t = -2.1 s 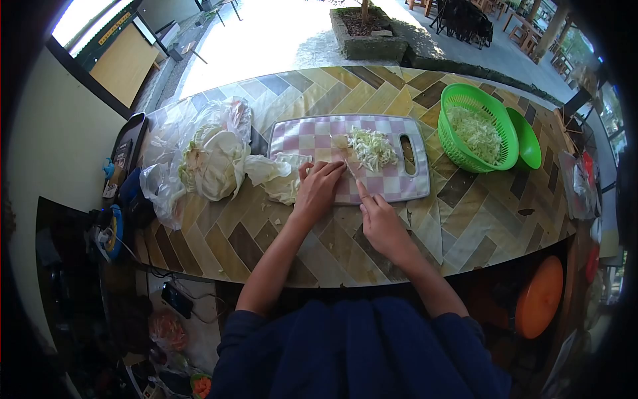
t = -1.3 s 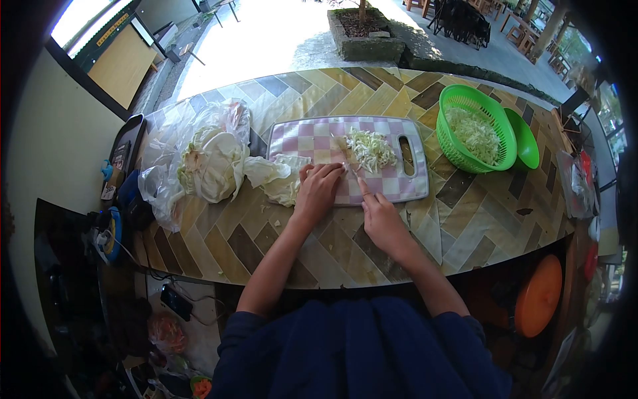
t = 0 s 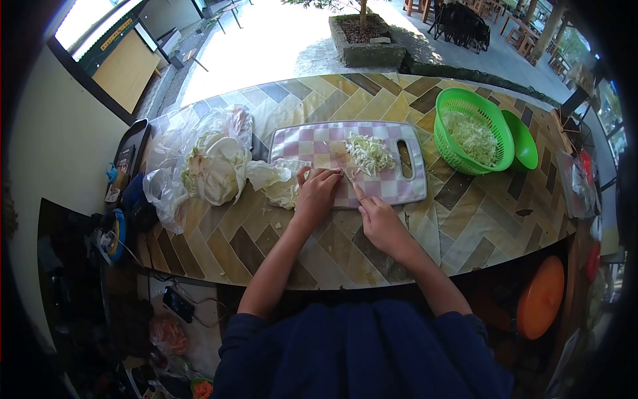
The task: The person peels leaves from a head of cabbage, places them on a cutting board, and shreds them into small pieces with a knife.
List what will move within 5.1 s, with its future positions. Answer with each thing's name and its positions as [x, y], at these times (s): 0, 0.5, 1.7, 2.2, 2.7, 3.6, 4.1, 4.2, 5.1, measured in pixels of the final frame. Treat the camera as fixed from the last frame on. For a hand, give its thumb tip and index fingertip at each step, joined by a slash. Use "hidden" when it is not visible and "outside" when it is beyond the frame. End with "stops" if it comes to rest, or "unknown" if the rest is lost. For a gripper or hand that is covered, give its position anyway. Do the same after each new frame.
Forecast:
kitchen knife: [346, 175] [337, 164] [347, 168] [348, 180] [351, 168] [339, 165] [345, 176] stops

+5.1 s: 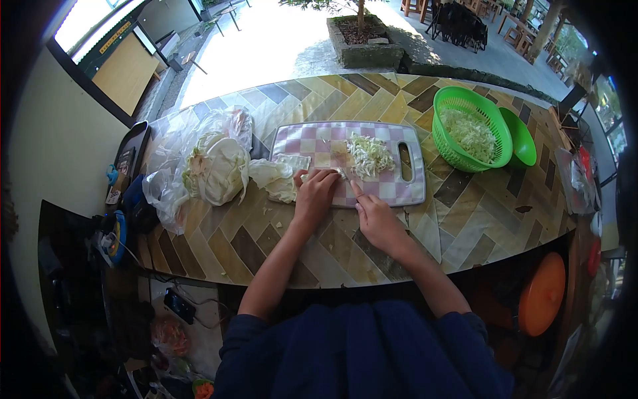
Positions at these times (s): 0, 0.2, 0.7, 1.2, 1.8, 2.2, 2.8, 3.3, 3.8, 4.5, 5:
kitchen knife: [346, 174] [344, 178] [340, 168] [343, 176] [347, 167] [339, 175] [347, 171] [339, 177] [347, 166] [336, 164] [341, 177]

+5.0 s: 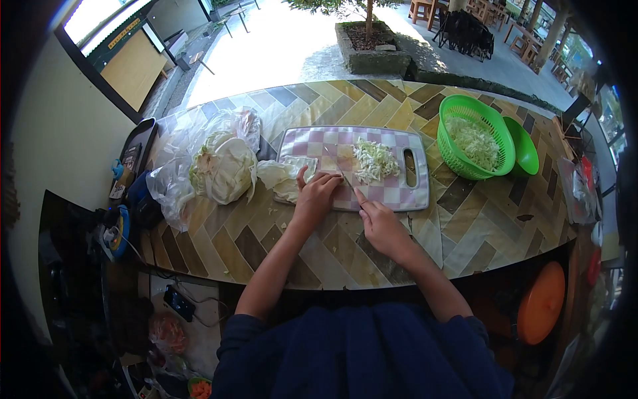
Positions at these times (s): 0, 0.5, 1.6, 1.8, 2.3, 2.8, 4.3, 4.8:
folded cabbage leaf piece: [330, 174] [329, 174] [330, 176] [338, 176] [337, 176] [335, 175] [343, 179] [337, 178]
left hand: [333, 187]/[341, 182] [330, 188]/[339, 181] [334, 186]/[339, 182] [339, 183]/[343, 179] [343, 194]/[344, 183] [343, 194]/[344, 184] [349, 197]/[345, 182] [347, 198]/[344, 184]

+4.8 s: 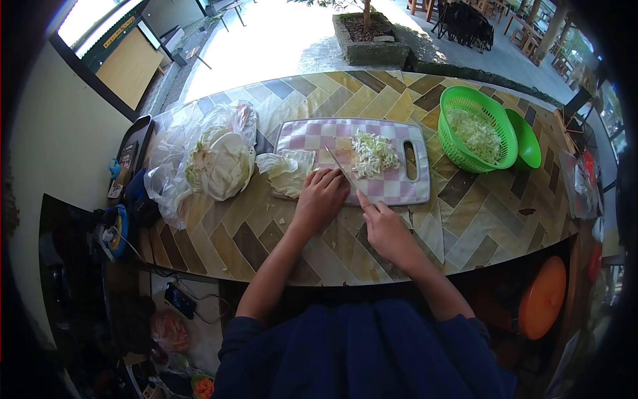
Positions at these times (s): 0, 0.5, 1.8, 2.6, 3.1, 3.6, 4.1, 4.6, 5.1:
kitchen knife: [348, 179] [353, 172] [348, 174] [351, 175] [347, 180] [347, 174] [346, 177] [339, 168] [342, 176]
right hand: [366, 218]/[360, 191] [365, 207]/[361, 182] [362, 210]/[358, 183] [364, 211]/[360, 185] [360, 217]/[355, 190] [362, 212]/[358, 186] [358, 215]/[354, 188] [355, 207]/[351, 181] [355, 214]/[352, 186]

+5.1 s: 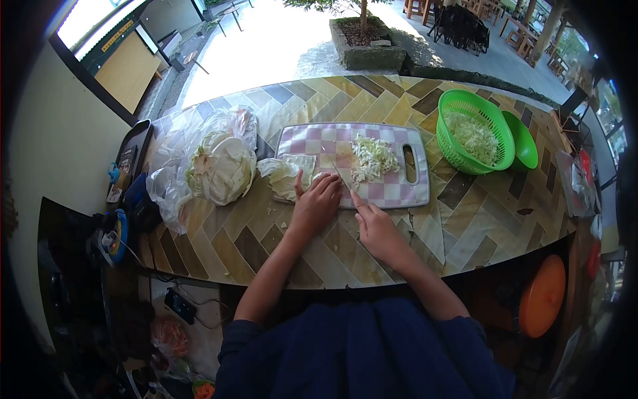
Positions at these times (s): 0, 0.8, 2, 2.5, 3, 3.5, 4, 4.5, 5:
kitchen knife: [343, 180] [350, 171] [344, 177] [337, 177] [354, 175] [357, 176] [354, 177] [346, 182] [340, 172]
left hand: [338, 194]/[339, 184] [333, 187]/[337, 179] [335, 192]/[338, 184] [335, 192]/[337, 184] [331, 184]/[332, 174] [331, 176]/[333, 174] [337, 170]/[335, 163] [337, 181]/[335, 176] [338, 179]/[336, 177]
right hand: [356, 217]/[353, 189] [362, 205]/[358, 180] [358, 212]/[354, 185] [352, 217]/[348, 189] [367, 210]/[363, 185] [373, 211]/[368, 186] [370, 215]/[367, 187] [360, 220]/[356, 192] [355, 212]/[351, 185]

